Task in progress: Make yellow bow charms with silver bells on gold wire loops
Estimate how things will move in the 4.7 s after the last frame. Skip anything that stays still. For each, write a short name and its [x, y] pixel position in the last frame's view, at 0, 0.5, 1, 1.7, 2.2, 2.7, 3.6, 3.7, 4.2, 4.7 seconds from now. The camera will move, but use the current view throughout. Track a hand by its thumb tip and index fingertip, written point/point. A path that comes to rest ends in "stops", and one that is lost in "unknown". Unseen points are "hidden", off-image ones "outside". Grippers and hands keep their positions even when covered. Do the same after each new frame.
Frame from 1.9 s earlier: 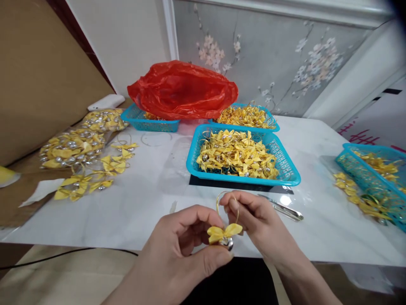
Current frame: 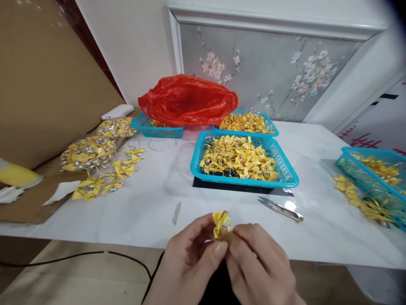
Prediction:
yellow bow charm with silver bell and gold loop: [221, 225] [217, 229] [220, 221] [212, 220] [216, 221] stops
left hand: [228, 238]/[230, 228] [216, 220]/[218, 238] [222, 216]/[223, 221] [210, 224]/[209, 210] [211, 227]/[217, 234] [221, 237]/[220, 239] [215, 223]/[214, 234] [214, 224]/[215, 235] [214, 224]/[214, 236] [216, 227]/[217, 235]
right hand: [229, 241]/[217, 243] [235, 225]/[223, 220] [224, 212]/[223, 227] [218, 218]/[215, 233] [243, 222]/[235, 207] unknown

